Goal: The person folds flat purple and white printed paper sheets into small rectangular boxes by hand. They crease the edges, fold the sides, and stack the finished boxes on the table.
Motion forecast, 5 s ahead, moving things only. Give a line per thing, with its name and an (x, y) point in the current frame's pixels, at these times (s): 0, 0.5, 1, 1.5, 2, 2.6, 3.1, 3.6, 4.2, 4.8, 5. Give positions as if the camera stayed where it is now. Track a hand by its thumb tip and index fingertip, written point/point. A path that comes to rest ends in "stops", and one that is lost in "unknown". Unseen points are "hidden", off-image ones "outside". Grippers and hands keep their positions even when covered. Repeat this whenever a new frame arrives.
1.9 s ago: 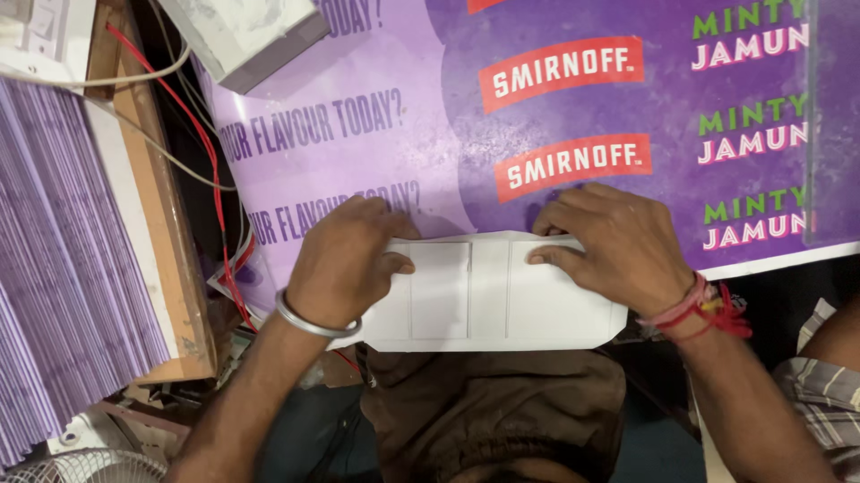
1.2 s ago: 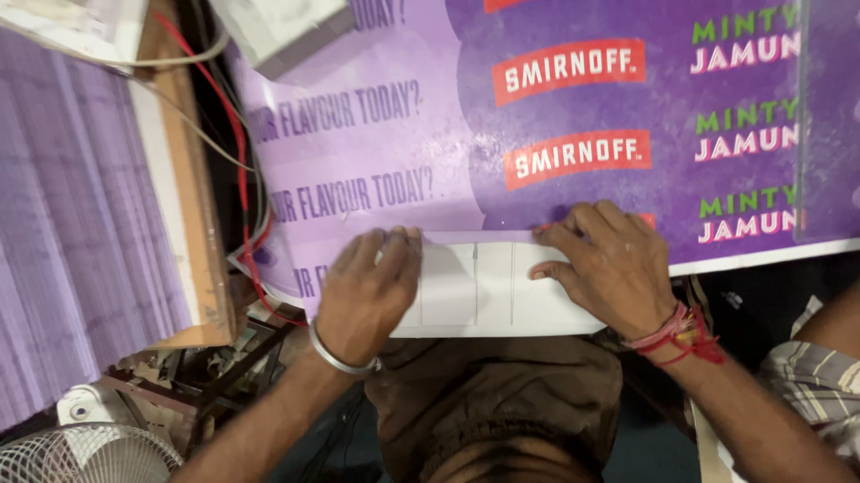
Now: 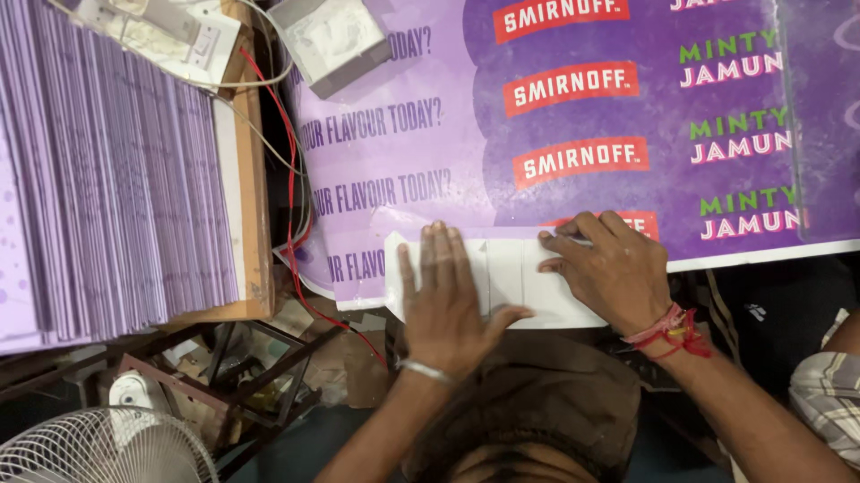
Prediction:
purple and white paper box sheet: (503, 276) (508, 277) (496, 265) (550, 241) (497, 249) (495, 255) (507, 256) (497, 262) (491, 275) (505, 288) (505, 288)
left hand: (532, 312)/(454, 230) (568, 299)/(500, 225) (453, 333)/(430, 316) (478, 317)/(457, 301) (430, 248)/(429, 208) (460, 259)/(437, 219) (502, 262)/(430, 213) (496, 295)/(479, 246) (461, 195)/(439, 204) (409, 169)/(413, 156) (407, 186)/(395, 163)
right hand: (545, 265)/(545, 242) (529, 267)/(545, 226) (517, 271)/(532, 225) (579, 283)/(592, 224) (532, 239)/(521, 191) (547, 228)/(536, 224) (536, 252)/(542, 223) (540, 263)/(554, 243) (521, 246)/(518, 219) (520, 249)/(526, 180) (519, 254)/(519, 174)

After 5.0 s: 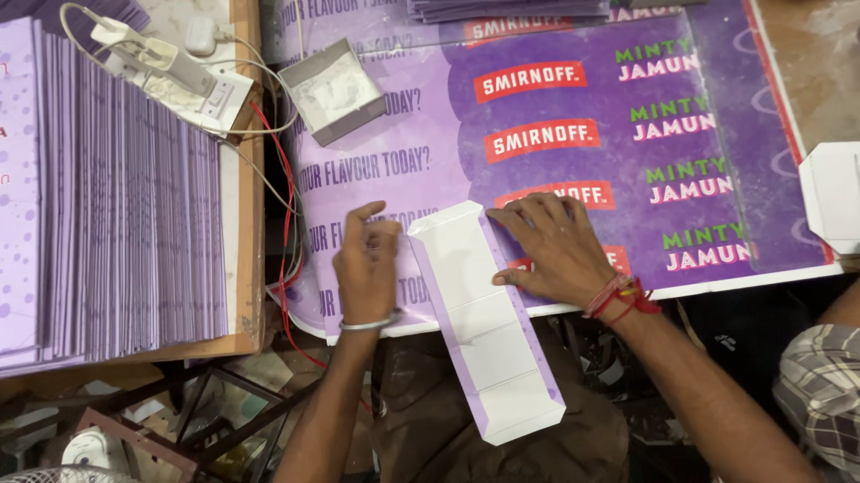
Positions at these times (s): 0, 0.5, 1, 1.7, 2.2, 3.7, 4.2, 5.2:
purple and white paper box sheet: (485, 319) (481, 315) (488, 314) (472, 332) (469, 316) (493, 221) (474, 263) (447, 258)
left hand: (393, 224)/(382, 204) (408, 252)/(372, 184) (407, 252)/(386, 175) (449, 274)/(391, 235) (428, 256)/(420, 224) (457, 257)/(451, 198) (426, 278)/(415, 267) (422, 173)/(413, 166)
right hand: (497, 287)/(494, 213) (498, 285)/(488, 207) (499, 286)/(492, 204) (496, 305)/(495, 196) (483, 261)/(480, 209) (585, 260)/(591, 234) (531, 300)/(532, 299) (480, 221)/(476, 199)

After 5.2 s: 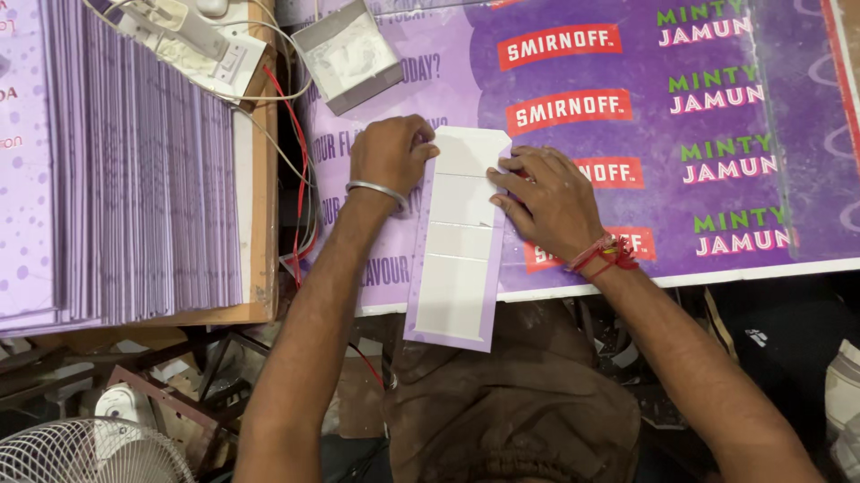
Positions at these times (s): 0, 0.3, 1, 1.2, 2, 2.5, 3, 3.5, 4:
purple and white paper box sheet: (460, 237) (460, 237) (458, 243) (456, 243) (448, 253) (481, 265) (497, 268) (497, 274) (494, 277)
left hand: (437, 150)/(428, 142) (438, 149)/(426, 138) (435, 152)/(420, 124) (444, 174)/(425, 146) (447, 171)/(439, 160) (439, 210)/(435, 164) (490, 255)/(442, 179) (476, 286)/(434, 204) (488, 336)/(455, 315)
right hand: (495, 201)/(492, 178) (493, 201)/(518, 139) (487, 207)/(500, 130) (489, 208)/(508, 127) (467, 214)/(476, 176) (476, 195)/(468, 163) (480, 187)/(477, 175) (477, 181)/(486, 179) (485, 186)/(486, 172)

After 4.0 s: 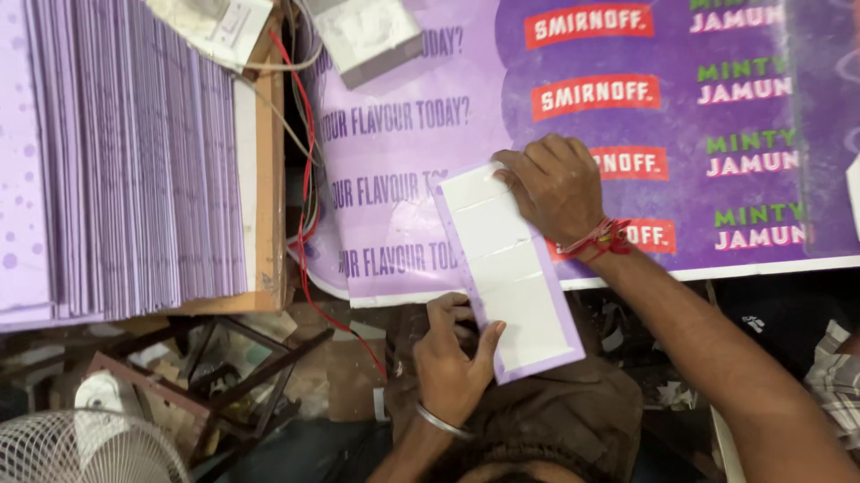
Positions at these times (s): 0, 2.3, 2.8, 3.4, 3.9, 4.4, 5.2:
purple and white paper box sheet: hidden outside outside (654, 231) (550, 280) (534, 256) (510, 250)
left hand: (499, 330)/(466, 307) (475, 196)/(459, 184) (468, 202)/(455, 190) (493, 241)/(480, 215) (480, 260)/(496, 211) (443, 236)/(444, 207) (580, 275)/(519, 201)

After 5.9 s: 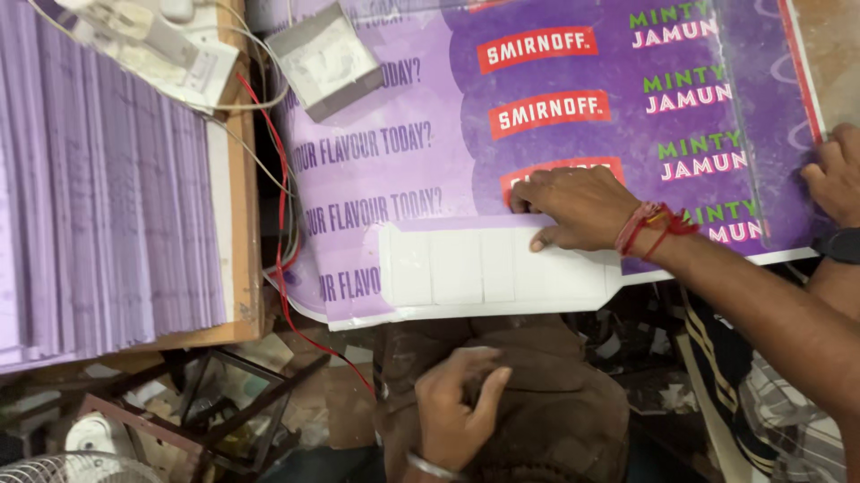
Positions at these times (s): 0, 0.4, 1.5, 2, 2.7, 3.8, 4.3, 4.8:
purple and white paper box sheet: (500, 266) (407, 209) (479, 270) (468, 265) (459, 267) (469, 263) (487, 282) (487, 270)
left hand: (499, 365)/(483, 348) (463, 366)/(407, 320) (430, 248)/(422, 229) (528, 283)/(468, 224) (493, 331)/(429, 277) (520, 356)/(477, 299) (443, 272)/(438, 238) (435, 221)/(415, 135)
right hand: (534, 250)/(521, 209) (505, 252)/(506, 213) (512, 253)/(510, 214) (515, 247)/(504, 230) (509, 244)/(504, 230) (513, 249)/(511, 229) (526, 288)/(525, 269) (500, 201)/(507, 162)

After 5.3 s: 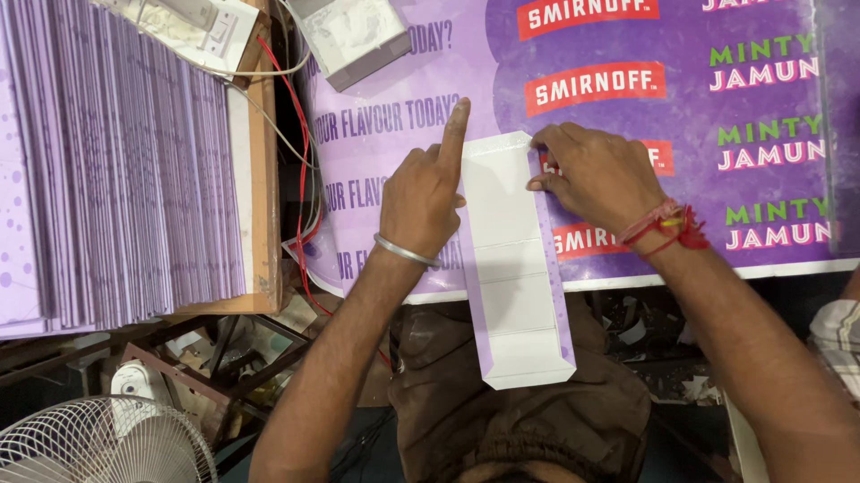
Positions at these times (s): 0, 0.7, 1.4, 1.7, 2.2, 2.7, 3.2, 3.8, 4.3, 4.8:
purple and white paper box sheet: (512, 259) (514, 253) (510, 269) (504, 278) (496, 288) (490, 294) (503, 307) (491, 242) (519, 244) (521, 241)
left hand: (451, 196)/(461, 98) (448, 185)/(463, 86) (476, 205)/(417, 130) (467, 202)/(448, 157) (449, 213)/(452, 184) (507, 255)/(453, 166) (494, 342)/(443, 293) (528, 323)/(505, 241) (487, 225)/(472, 198) (474, 136)/(465, 126)
right hand: (531, 184)/(542, 145) (529, 178)/(543, 142) (533, 191)/(563, 132) (532, 205)/(548, 125) (527, 216)/(527, 184) (528, 212)/(522, 195) (527, 222)/(544, 206) (525, 346)/(531, 338) (527, 229)/(541, 171) (525, 231)/(529, 182)

